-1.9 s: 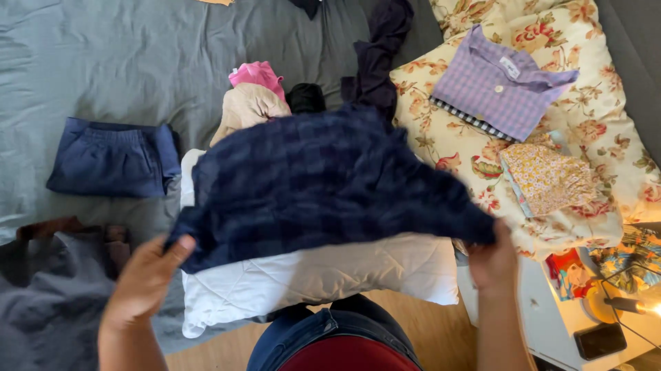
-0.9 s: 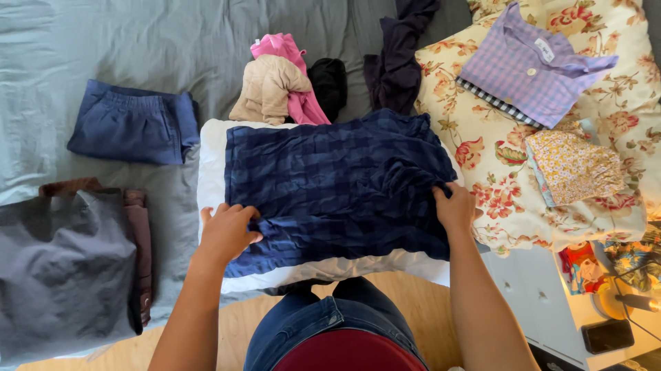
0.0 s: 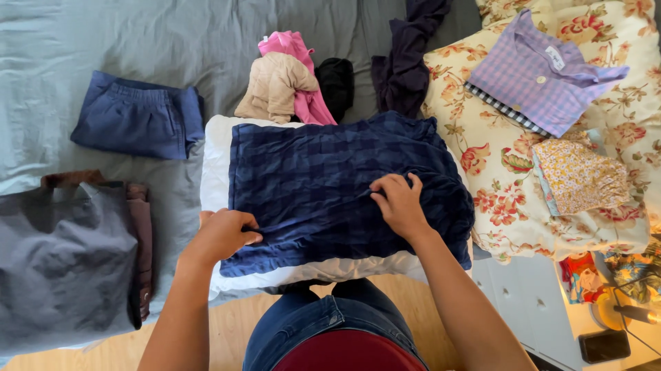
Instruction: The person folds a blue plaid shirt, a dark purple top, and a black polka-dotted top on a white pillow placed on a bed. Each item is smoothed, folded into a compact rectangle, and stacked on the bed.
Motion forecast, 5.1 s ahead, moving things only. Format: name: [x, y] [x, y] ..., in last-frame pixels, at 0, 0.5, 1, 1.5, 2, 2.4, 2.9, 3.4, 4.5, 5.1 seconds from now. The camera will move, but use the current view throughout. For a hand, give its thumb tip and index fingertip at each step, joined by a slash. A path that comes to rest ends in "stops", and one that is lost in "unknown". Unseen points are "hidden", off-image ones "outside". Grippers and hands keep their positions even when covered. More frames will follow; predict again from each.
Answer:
blue plaid shirt: [344, 194] [346, 195] [346, 198] [351, 194] [347, 195] [349, 206] [357, 208] [341, 208] [339, 168] [354, 179]
left hand: [260, 239]/[254, 235] [256, 223]/[246, 217] [242, 222]/[234, 216] [314, 246]/[311, 226] [224, 217]/[197, 198] [301, 247]/[299, 219] [312, 199]/[303, 178] [322, 173]/[314, 158] [296, 117]/[286, 111] [275, 151]/[265, 143]
right hand: [374, 198]/[374, 191] [383, 197]/[382, 193] [389, 199]/[385, 193] [348, 225]/[352, 205] [356, 230]/[358, 204] [377, 248]/[388, 221] [423, 223]/[434, 200] [419, 181]/[426, 163] [411, 119]/[414, 115] [458, 137]/[455, 125]

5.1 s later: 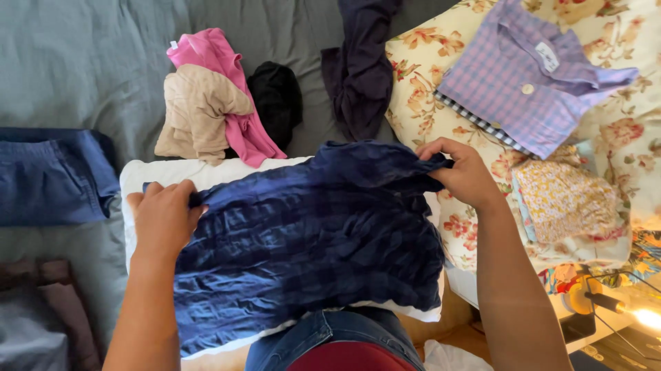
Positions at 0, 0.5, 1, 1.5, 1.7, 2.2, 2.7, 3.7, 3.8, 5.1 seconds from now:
blue plaid shirt: [305, 242] [315, 294] [329, 295] [316, 281] [312, 281] [313, 292] [317, 278] [323, 290] [323, 285] [383, 286]
left hand: [206, 209]/[191, 202] [161, 300]/[171, 291] [219, 290]/[218, 270] [346, 296]/[342, 257] [313, 283]/[305, 247] [226, 276]/[207, 252] [193, 244]/[176, 242] [194, 279]/[163, 263] [182, 277]/[147, 270] [308, 259]/[289, 227]
right hand: [428, 173]/[423, 160] [463, 282]/[439, 279] [487, 233]/[489, 219] [450, 201]/[448, 201] [453, 198]/[438, 200] [348, 288]/[351, 258] [426, 214]/[454, 212] [326, 292]/[330, 256] [317, 298]/[319, 262] [359, 287]/[372, 252]

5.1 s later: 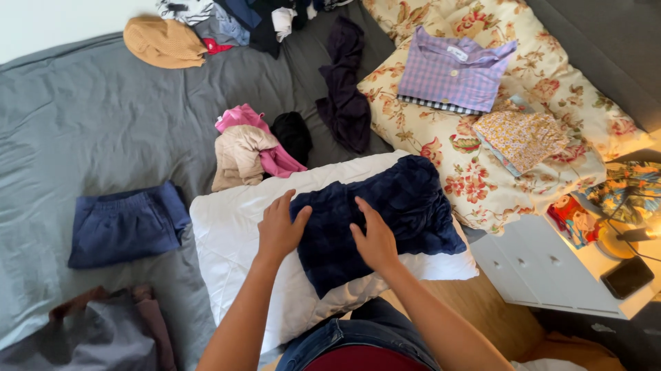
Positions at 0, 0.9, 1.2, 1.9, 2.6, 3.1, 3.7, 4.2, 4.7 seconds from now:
blue plaid shirt: [370, 222] [365, 234] [364, 227] [356, 228] [346, 237] [348, 244] [342, 238] stops
left hand: [308, 210]/[292, 191] [323, 260]/[304, 261] [306, 246]/[298, 234] [355, 232]/[345, 199] [365, 256]/[358, 218] [334, 252]/[327, 242] [346, 284]/[356, 271] [313, 251]/[305, 261] [305, 247]/[291, 236]
right hand: [352, 227]/[357, 199] [330, 266]/[335, 241] [328, 233]/[331, 219] [373, 209]/[366, 194] [348, 222]/[352, 199] [351, 215]/[362, 200] [397, 221]/[383, 223] [375, 220]/[392, 213] [377, 211]/[390, 205]

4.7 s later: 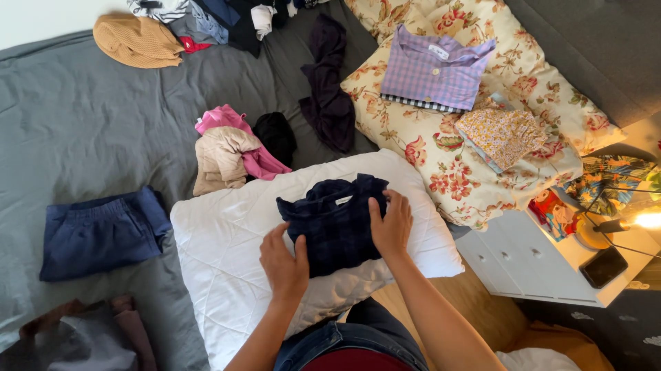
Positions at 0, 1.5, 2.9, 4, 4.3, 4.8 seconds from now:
blue plaid shirt: [334, 226] [338, 228] [450, 74] [436, 108] [437, 85] [437, 85]
dark purple top: [327, 85] [327, 85] [327, 85] [335, 105] [343, 88] [331, 192]
left hand: [300, 239]/[286, 228] [312, 228]/[310, 225] [436, 75]/[440, 53] [339, 145]/[307, 140] [342, 122]/[338, 115] [315, 180]/[300, 150]
right hand: [371, 202]/[384, 196] [378, 208]/[368, 214] [468, 83]/[499, 60] [446, 109]/[450, 93] [414, 123]/[410, 111] [349, 234]/[358, 186]

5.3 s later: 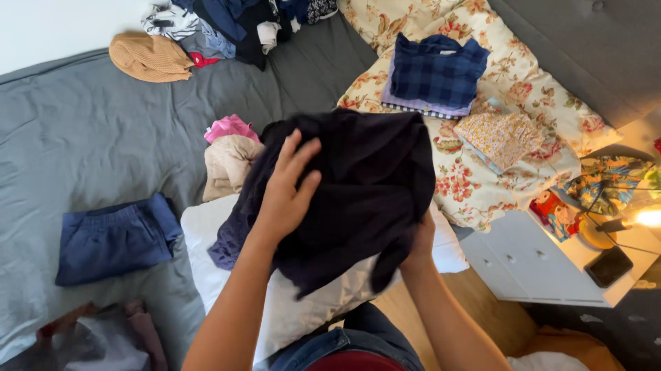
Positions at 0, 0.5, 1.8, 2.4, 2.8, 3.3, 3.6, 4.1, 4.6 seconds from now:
dark purple top: [336, 196] [321, 218] [340, 270] outside [536, 359] [519, 327] [513, 325] [531, 318] [525, 339]
left hand: [312, 172]/[306, 137] [323, 278]/[329, 266] [374, 237]/[376, 231] [501, 274]/[511, 269] [460, 266]/[472, 262] [421, 214]/[429, 210] [421, 215]/[430, 210] [415, 215]/[424, 209] [371, 283]/[379, 261]
right hand: [412, 201]/[391, 188] [386, 249]/[391, 239] [467, 311]/[457, 308] outside outside outside outside outside outside/[621, 351]

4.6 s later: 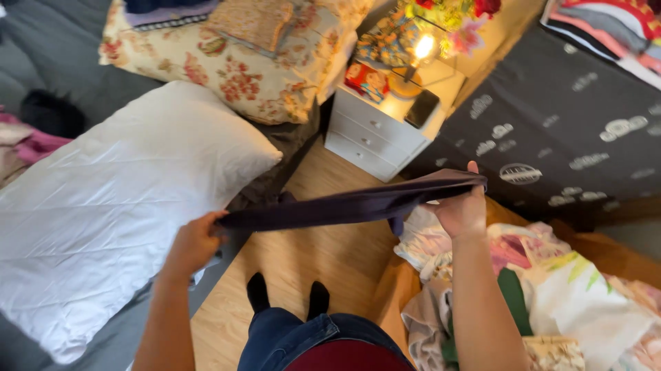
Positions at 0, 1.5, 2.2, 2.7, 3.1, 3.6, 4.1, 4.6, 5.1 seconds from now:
dark purple top: [346, 207] [107, 247] [135, 256] [116, 250] [44, 255] [122, 235] [138, 229] [135, 231] [133, 240]
left hand: [225, 237]/[226, 213] [106, 262]/[79, 255] outside outside outside outside/[1, 309] [56, 299]/[33, 301] [15, 270]/[24, 278] outside
right hand: [473, 166]/[433, 171] [138, 217]/[117, 203] [143, 162]/[149, 151] [137, 152]/[145, 152] [152, 45]/[154, 58] [235, 113]/[238, 112] [218, 144]/[226, 136] [149, 149]/[157, 137] [193, 133]/[203, 125]

